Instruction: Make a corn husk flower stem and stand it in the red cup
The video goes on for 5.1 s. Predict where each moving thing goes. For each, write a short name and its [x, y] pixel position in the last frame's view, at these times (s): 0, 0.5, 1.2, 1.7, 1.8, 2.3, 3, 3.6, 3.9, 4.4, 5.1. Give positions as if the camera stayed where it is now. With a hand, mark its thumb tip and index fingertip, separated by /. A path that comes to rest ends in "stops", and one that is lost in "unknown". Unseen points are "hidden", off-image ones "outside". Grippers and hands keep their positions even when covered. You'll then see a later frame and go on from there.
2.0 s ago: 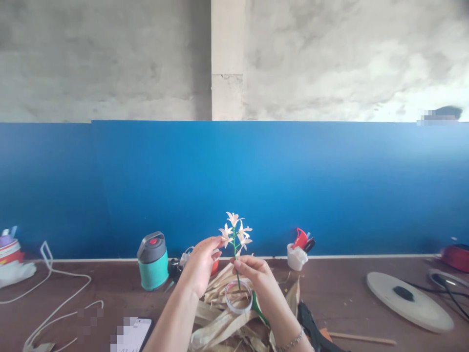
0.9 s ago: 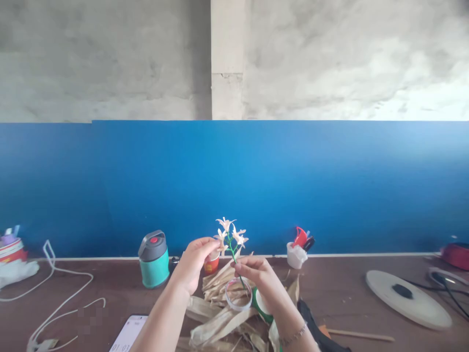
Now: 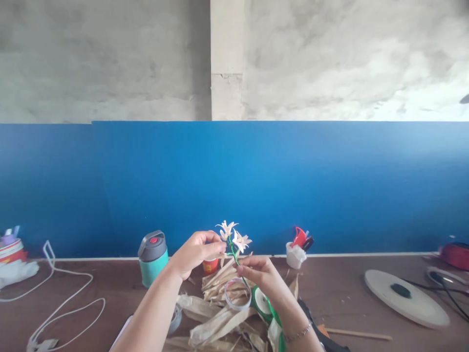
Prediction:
white corn husk flower sprig with green stem: [232, 244] [243, 235] [243, 233] [236, 230] [235, 229] [235, 229] [234, 232] [230, 226] [228, 220] [202, 216] [211, 220]
left hand: [229, 243]/[224, 249] [221, 241]/[220, 241] [237, 255]/[236, 252] [239, 241]/[236, 252] [239, 240]/[236, 250] [238, 238]/[237, 248] [237, 246]/[237, 247] [236, 245]/[236, 243] [232, 244]/[232, 244] [210, 236]/[210, 237] [213, 239]/[214, 239]
right hand: [236, 266]/[236, 274] [243, 254]/[241, 255] [241, 255]/[239, 254] [234, 263]/[235, 265] [234, 263]/[234, 265] [232, 272]/[236, 274] [233, 265]/[233, 267] [234, 263]/[232, 266] [233, 263]/[232, 259] [233, 267]/[229, 268] [214, 246]/[209, 247]

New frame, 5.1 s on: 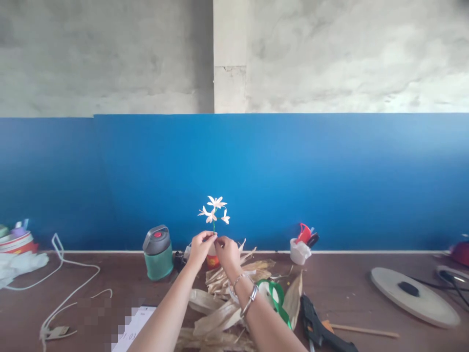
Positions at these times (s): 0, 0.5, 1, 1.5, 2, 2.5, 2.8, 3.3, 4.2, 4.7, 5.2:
white corn husk flower sprig with green stem: [214, 215] [214, 218] [214, 221] [221, 219] [200, 203] [208, 221] [165, 224] [185, 226] [130, 199] [168, 204] [199, 208]
left hand: [216, 235]/[217, 234] [215, 233]/[216, 233] [215, 237]/[216, 238] [215, 238]/[216, 239] [205, 234]/[206, 233] [180, 271]/[184, 265] [177, 279]/[181, 275] [181, 281]/[183, 277] [146, 258]/[145, 252] unknown
right hand: [217, 241]/[213, 242] [218, 245]/[214, 246] [218, 247]/[214, 250] [218, 243]/[214, 247] [209, 242]/[203, 245] [178, 281]/[171, 286] [180, 298]/[174, 303] [187, 299]/[182, 299] [183, 325]/[174, 325] [184, 330]/[175, 332] [204, 279]/[193, 281]

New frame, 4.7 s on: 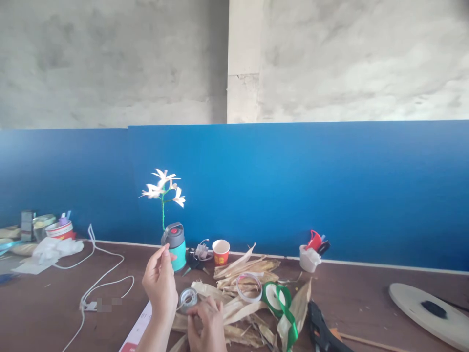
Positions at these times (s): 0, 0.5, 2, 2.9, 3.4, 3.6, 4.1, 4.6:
white corn husk flower sprig with green stem: [185, 204] [211, 209] [264, 239] [258, 239] [261, 236] [274, 234] [276, 225] [275, 221]
right hand: [195, 320]/[187, 319] [214, 274]/[205, 275] [242, 253]/[246, 271] [245, 249]/[242, 262] [253, 245]/[246, 243] [260, 245]/[256, 244] [259, 246]/[257, 242] [257, 247]/[255, 246]

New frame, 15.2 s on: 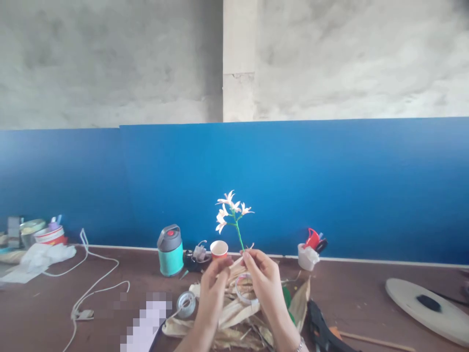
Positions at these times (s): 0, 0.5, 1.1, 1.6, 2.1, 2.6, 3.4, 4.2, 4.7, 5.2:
white corn husk flower sprig with green stem: [234, 218] [229, 235] [225, 237] [234, 243] [246, 249] [237, 243] [232, 243] [232, 247] [228, 243] [226, 242]
left hand: [234, 265]/[235, 260] [237, 253]/[238, 251] [233, 252]/[234, 250] [233, 256]/[237, 257] [237, 261]/[242, 267] [240, 258]/[244, 255] [240, 256]/[243, 258] [240, 257]/[238, 264] [237, 255]/[236, 260] unknown
right hand: [244, 251]/[240, 257] [229, 262]/[224, 265] [229, 270]/[226, 279] [242, 252]/[241, 255] [248, 252]/[249, 257] [245, 253]/[246, 261] [252, 252]/[254, 270] [233, 288]/[234, 308] [234, 281]/[232, 297] [232, 285]/[229, 288]

